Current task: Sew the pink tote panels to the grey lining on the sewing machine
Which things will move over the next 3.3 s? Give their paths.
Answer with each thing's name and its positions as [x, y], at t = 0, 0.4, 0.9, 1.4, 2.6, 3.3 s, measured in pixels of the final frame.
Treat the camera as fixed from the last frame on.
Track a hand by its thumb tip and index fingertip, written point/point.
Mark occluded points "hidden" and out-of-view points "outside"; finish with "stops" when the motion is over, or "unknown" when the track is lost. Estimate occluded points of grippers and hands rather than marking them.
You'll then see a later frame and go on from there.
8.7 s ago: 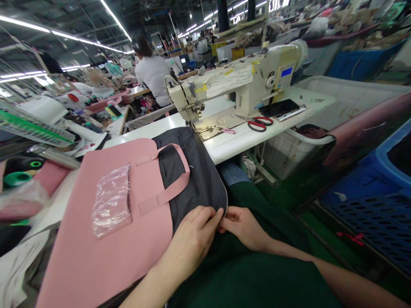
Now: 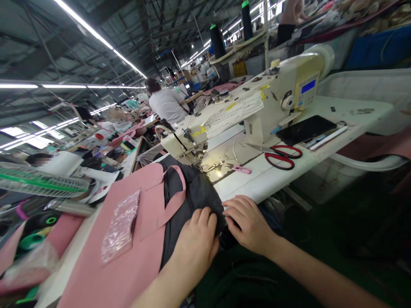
pink tote panel with dark grey lining: [141, 231] [138, 227] [137, 235] [133, 238] [127, 247] [128, 243]
left hand: [214, 233]/[218, 221] [184, 206]/[181, 213] [198, 192]/[198, 188] [205, 203]/[209, 195] [213, 218]/[217, 212] [216, 224]/[220, 220]
right hand: [230, 217]/[223, 216] [223, 199]/[218, 195] [206, 185]/[206, 176] [207, 181]/[202, 184] [234, 223]/[220, 221] [230, 218]/[219, 213]

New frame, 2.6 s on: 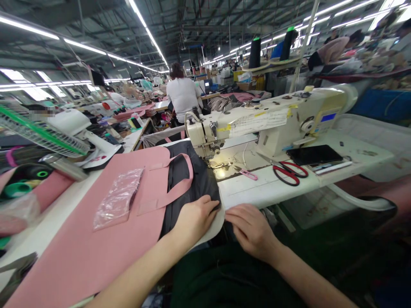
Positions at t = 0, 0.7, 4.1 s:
pink tote panel with dark grey lining: [132, 214] [133, 211] [122, 172]
left hand: [214, 210]/[218, 206] [217, 216]/[221, 213] [88, 160]/[70, 170]
right hand: [236, 219]/[224, 214] [231, 214]/[222, 207] [211, 179]/[209, 181]

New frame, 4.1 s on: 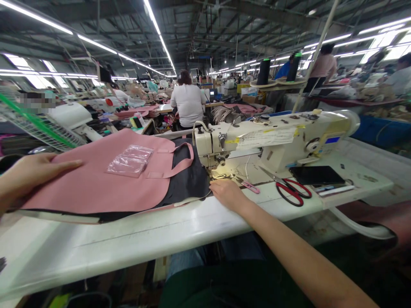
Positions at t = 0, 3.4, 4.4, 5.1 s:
pink tote panel with dark grey lining: [122, 175] [88, 267] [107, 303] outside
right hand: [213, 190]/[211, 192] [212, 195]/[207, 192] [216, 189]/[211, 191] outside

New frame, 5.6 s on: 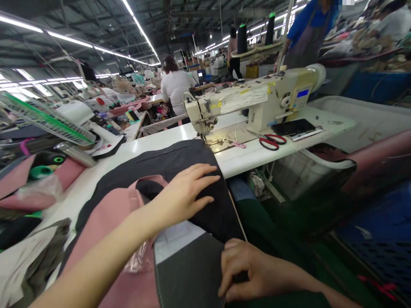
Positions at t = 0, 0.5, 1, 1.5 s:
pink tote panel with dark grey lining: [151, 240] [164, 222] [164, 236] [165, 244]
left hand: [211, 199]/[220, 180] [217, 231]/[218, 233] [237, 239]/[235, 239] [238, 255]/[239, 255]
right hand: [222, 300]/[220, 298] [239, 226]/[235, 215] [243, 228]/[238, 234] [239, 223]/[232, 228]

